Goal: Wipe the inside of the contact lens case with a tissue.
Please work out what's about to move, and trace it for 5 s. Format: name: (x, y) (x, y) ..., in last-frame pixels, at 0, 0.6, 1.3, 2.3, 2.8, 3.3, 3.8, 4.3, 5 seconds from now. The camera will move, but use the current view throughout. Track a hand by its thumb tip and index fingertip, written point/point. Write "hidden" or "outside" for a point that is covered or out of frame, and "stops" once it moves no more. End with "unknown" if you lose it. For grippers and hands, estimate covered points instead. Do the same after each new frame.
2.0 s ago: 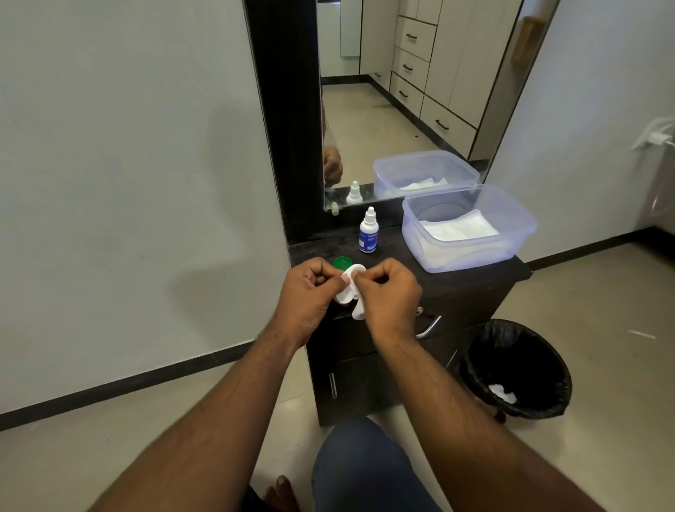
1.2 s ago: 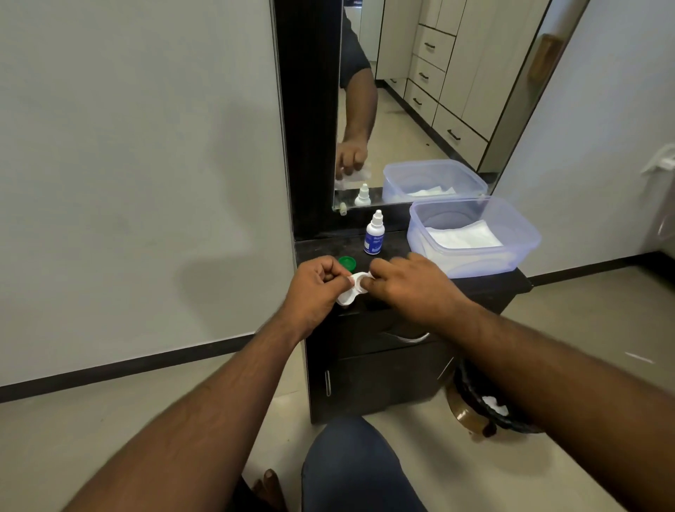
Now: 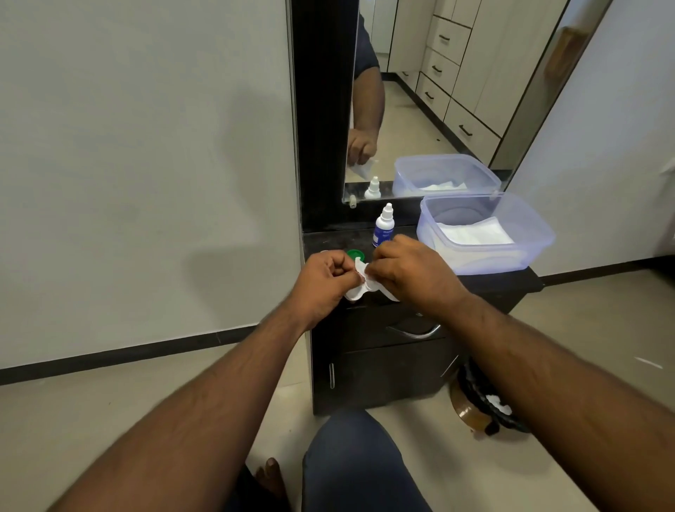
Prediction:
white tissue: (379, 285) (376, 289) (394, 306) (378, 309) (378, 309) (367, 308) (389, 304) (378, 310) (406, 284)
right hand: (380, 288)/(372, 273) (373, 271)/(371, 269) (404, 275)/(398, 276) (370, 279)/(370, 275) (374, 266)/(371, 263) (366, 262)/(363, 270) (388, 292)/(388, 280) (365, 270)/(367, 277) (400, 253)/(394, 255)

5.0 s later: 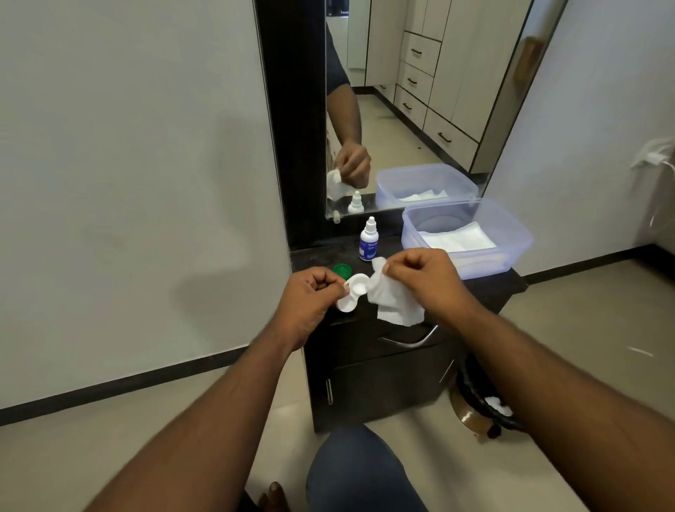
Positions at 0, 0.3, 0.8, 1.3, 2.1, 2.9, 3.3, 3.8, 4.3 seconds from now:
white contact lens case: (353, 292) (350, 300) (349, 283) (361, 288) (358, 287) (360, 306) (358, 315) stops
white tissue: (393, 296) (375, 302) (371, 320) (367, 323) (381, 323) (383, 327) (363, 302) hidden hidden
left hand: (345, 289)/(348, 287) (351, 292)/(354, 289) (342, 281)/(344, 277) (344, 283)/(354, 286) (350, 286)/(353, 291) (351, 303)/(356, 304) (351, 306)/(356, 309) stops
right hand: (385, 266)/(380, 268) (359, 278)/(351, 276) (373, 282)/(368, 284) (373, 284)/(365, 280) (389, 288)/(382, 287) (374, 312)/(368, 300) (364, 329)/(363, 317) (351, 328)/(348, 321) (349, 322)/(349, 318)

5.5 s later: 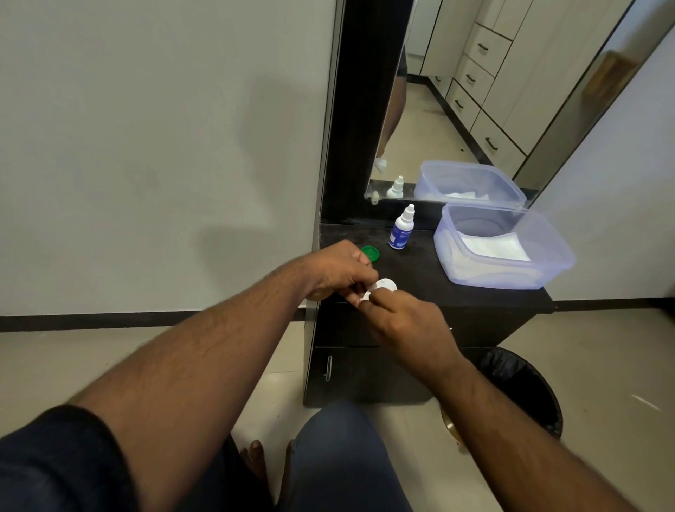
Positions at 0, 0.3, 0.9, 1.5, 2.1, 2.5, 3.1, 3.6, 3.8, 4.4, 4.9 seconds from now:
white tissue: hidden (370, 301) (374, 309) (386, 336) (387, 317) (385, 338) (387, 341) (378, 320) (381, 320) (391, 322) (400, 323)
right hand: (366, 312)/(362, 302) (367, 311)/(368, 309) (375, 325)/(376, 318) (382, 308)/(383, 301) (378, 306)/(382, 312) (389, 302)/(388, 299) (388, 314)/(385, 314) (373, 287)/(370, 286) (356, 288)/(362, 286) (378, 299)/(378, 306) (377, 294)/(377, 291)

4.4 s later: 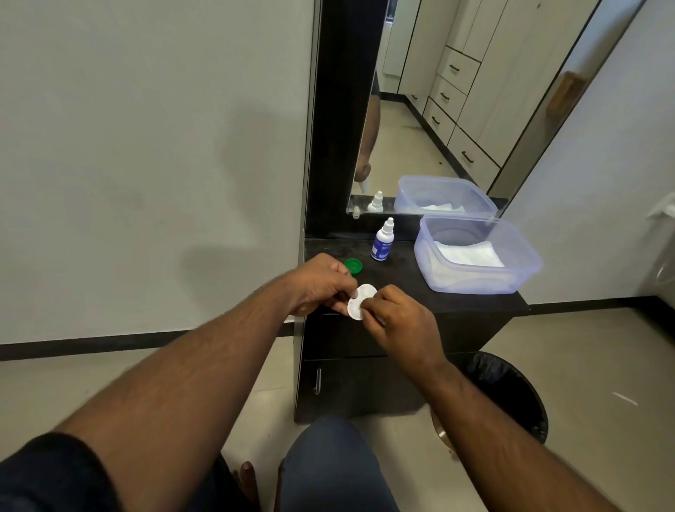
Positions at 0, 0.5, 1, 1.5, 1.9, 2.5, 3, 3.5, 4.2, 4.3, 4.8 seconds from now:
white tissue: (376, 331) (384, 332) (391, 327) (391, 327) (383, 339) (384, 323) (388, 325) (394, 330) (391, 328) (394, 330) (392, 340)
right hand: (362, 310)/(363, 316) (362, 305)/(362, 302) (374, 298)/(372, 292) (384, 297)/(380, 288) (381, 305)/(379, 297) (394, 288)/(391, 285) (372, 292)/(362, 288) (375, 298)/(364, 293) (374, 299)/(363, 287) (372, 296)/(360, 283) (379, 321)/(370, 310)

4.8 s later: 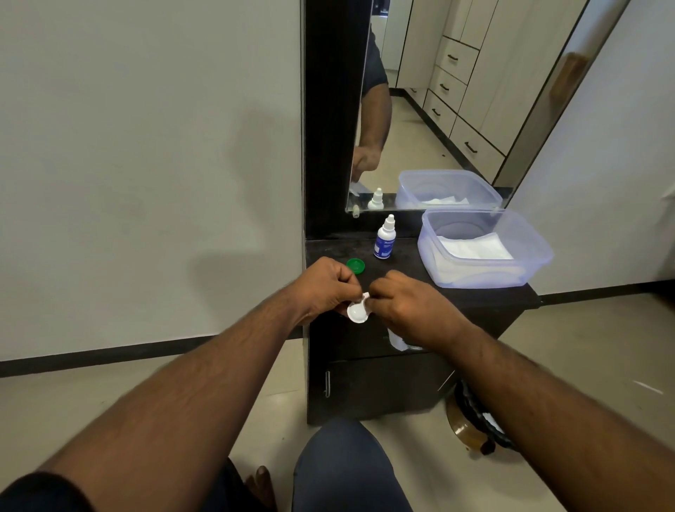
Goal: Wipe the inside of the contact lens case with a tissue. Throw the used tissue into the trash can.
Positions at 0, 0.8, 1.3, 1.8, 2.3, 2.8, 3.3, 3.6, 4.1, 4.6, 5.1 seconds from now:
white contact lens case: (361, 309) (365, 306) (365, 306) (370, 287) (367, 294) (365, 293) stops
white tissue: (399, 340) (389, 337) (388, 344) (393, 341) (397, 336) (403, 329) (421, 331) (474, 339) (568, 370) (511, 415) (511, 415)
left hand: (359, 299)/(360, 301) (356, 300)/(359, 302) (356, 299)/(360, 302) (361, 283)/(368, 283) (347, 305)/(361, 294) (393, 294)/(370, 257) (367, 305)/(388, 268) (463, 306)/(468, 301) (506, 303)/(515, 300) (493, 308)/(515, 293) (425, 320)/(431, 311)
right hand: (385, 321)/(374, 310) (387, 300)/(380, 289) (387, 298)/(376, 293) (412, 302)/(405, 288) (413, 301)/(405, 289) (422, 303)/(415, 292) (438, 304)/(432, 295) (500, 315)/(493, 305) (591, 344)/(584, 336) (571, 346)/(565, 337) (476, 297)/(473, 289)

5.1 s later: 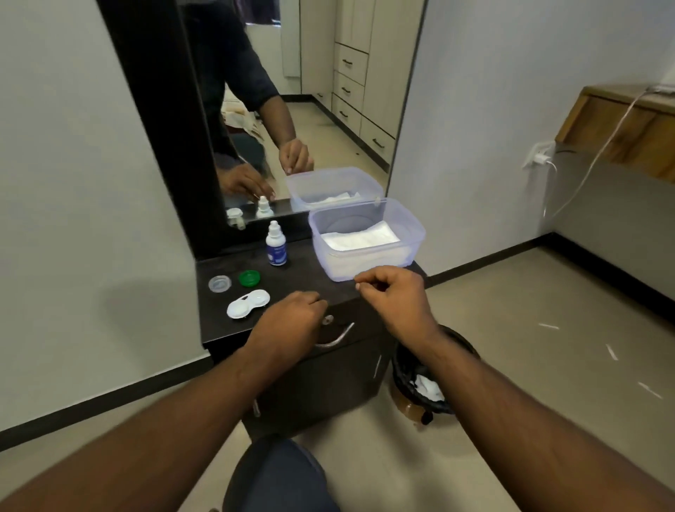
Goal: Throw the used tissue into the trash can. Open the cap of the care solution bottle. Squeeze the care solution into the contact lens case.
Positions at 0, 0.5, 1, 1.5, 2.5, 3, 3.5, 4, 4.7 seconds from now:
small white bottle cap: (274, 227) (274, 227) (274, 227) (272, 234) (268, 231) (228, 246) (223, 253) (218, 262) (218, 262)
left hand: (321, 317)/(328, 307) (261, 304)/(250, 270) (258, 276)/(244, 229) (272, 239)/(279, 221) (272, 232)/(261, 204) (237, 250)/(233, 236) (235, 258)/(220, 241) (245, 310)/(229, 288) (247, 310)/(235, 291)
right hand: (359, 285)/(356, 278) (279, 270)/(278, 253) (264, 259)/(281, 233) (262, 261)/(268, 241) (271, 256)/(264, 248) (262, 260)/(274, 240) (260, 253)/(274, 232) (266, 251)/(274, 231) (255, 262)/(254, 253)

